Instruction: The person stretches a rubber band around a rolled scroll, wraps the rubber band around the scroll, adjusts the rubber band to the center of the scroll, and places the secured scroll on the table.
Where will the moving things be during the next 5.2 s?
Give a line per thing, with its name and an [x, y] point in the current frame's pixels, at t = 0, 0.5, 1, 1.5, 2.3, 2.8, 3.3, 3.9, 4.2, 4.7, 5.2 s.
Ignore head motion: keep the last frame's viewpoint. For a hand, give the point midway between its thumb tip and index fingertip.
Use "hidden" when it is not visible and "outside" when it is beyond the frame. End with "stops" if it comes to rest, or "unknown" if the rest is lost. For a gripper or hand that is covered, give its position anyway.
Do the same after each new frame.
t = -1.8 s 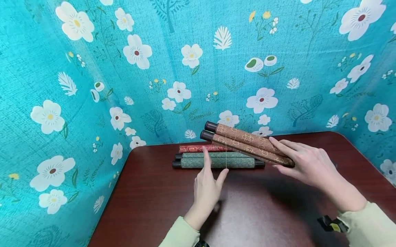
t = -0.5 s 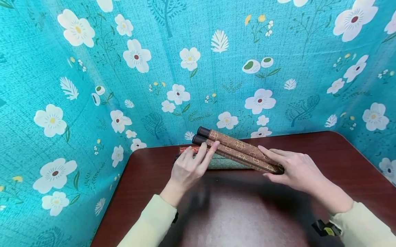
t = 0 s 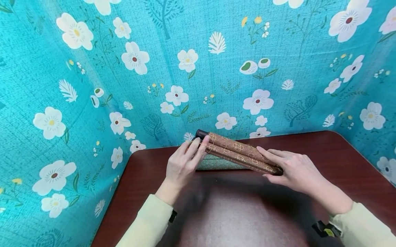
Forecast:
brown patterned scroll: [252, 157] [253, 157] [257, 157] [259, 157] [260, 162] [258, 164] [253, 168] [257, 163] stops
thin yellow rubber band: [208, 142] [202, 146] [206, 149] [208, 153] [210, 162] [207, 165] [206, 169] [207, 162] [205, 159] [204, 156] [204, 159]
left hand: [210, 143] [210, 147] [210, 152] [213, 155] [218, 162] [215, 165] [208, 159] [203, 164] [206, 161] [205, 158] [205, 154]
right hand: [264, 162] [266, 161] [271, 160] [274, 161] [274, 164] [271, 167] [265, 170] [270, 167] [268, 165] [266, 163] [265, 164]

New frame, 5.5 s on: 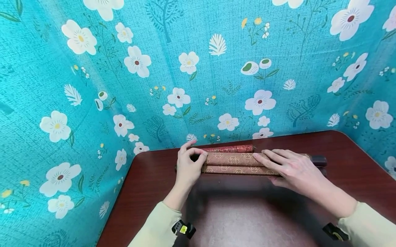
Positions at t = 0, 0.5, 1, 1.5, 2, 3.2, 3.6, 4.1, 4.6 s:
left hand: [210, 155] [210, 159] [209, 165] [209, 165] [203, 158] [204, 161] [207, 165] [212, 166] [208, 158]
right hand: [265, 167] [268, 171] [267, 174] [270, 175] [263, 175] [262, 173] [264, 171] [263, 170] [262, 167]

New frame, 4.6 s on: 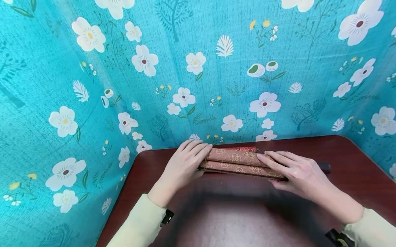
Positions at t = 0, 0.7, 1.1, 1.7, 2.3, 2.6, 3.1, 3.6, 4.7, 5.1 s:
brown patterned scroll: [256, 164] [256, 163] [258, 163] [254, 162] [257, 162] [256, 162] [254, 160] [254, 161] [250, 160] [251, 157]
thin yellow rubber band: [206, 163] [209, 162] [210, 162] [214, 164] [210, 164] [212, 166] [210, 164] hidden hidden [214, 160]
left hand: [212, 158] [219, 159] [212, 154] [217, 154] [214, 157] [217, 160] [218, 159] [216, 161] [220, 159] [220, 156]
right hand: [267, 169] [269, 168] [270, 168] [267, 166] [267, 166] [266, 166] [265, 164] [262, 165] [261, 164] [261, 160]

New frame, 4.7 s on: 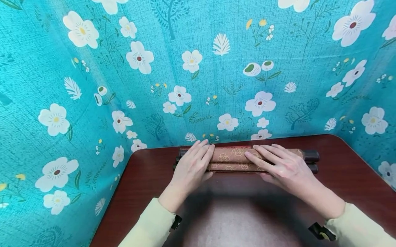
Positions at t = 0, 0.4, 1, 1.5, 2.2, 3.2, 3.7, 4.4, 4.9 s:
brown patterned scroll: [246, 159] [247, 156] [246, 156] [249, 154] [245, 156] [242, 157] [242, 157] [233, 155] [234, 157]
left hand: [217, 158] [217, 155] [218, 153] [215, 154] [222, 155] [224, 155] [222, 155] [214, 155] [214, 157]
right hand: [257, 163] [258, 159] [256, 159] [257, 158] [254, 160] [251, 160] [251, 160] [261, 158] [265, 159]

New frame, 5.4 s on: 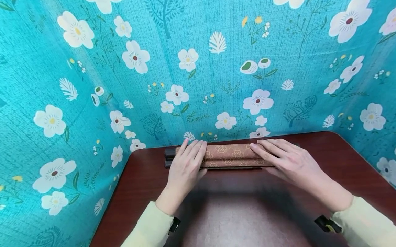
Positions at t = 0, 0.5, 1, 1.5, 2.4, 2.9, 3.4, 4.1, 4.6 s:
thin yellow rubber band: [206, 160] [209, 161] [209, 161] hidden hidden [215, 161] [215, 163] [218, 162] [218, 160]
left hand: [210, 155] [215, 156] [211, 157] [219, 157] [220, 157] [216, 158] [221, 159] [224, 160] [224, 161]
right hand: [261, 158] [259, 158] [261, 160] [260, 160] [257, 160] [259, 161] [255, 163] stops

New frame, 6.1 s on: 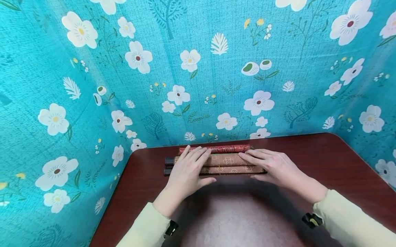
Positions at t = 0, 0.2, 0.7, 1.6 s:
brown patterned scroll: [222, 164] [222, 169] [218, 177] [217, 178]
thin yellow rubber band: [220, 165] [220, 170] [216, 178] [215, 178]
left hand: [217, 166] [212, 168] [203, 176] [199, 180]
right hand: [250, 168] [249, 172] [247, 178] [242, 180]

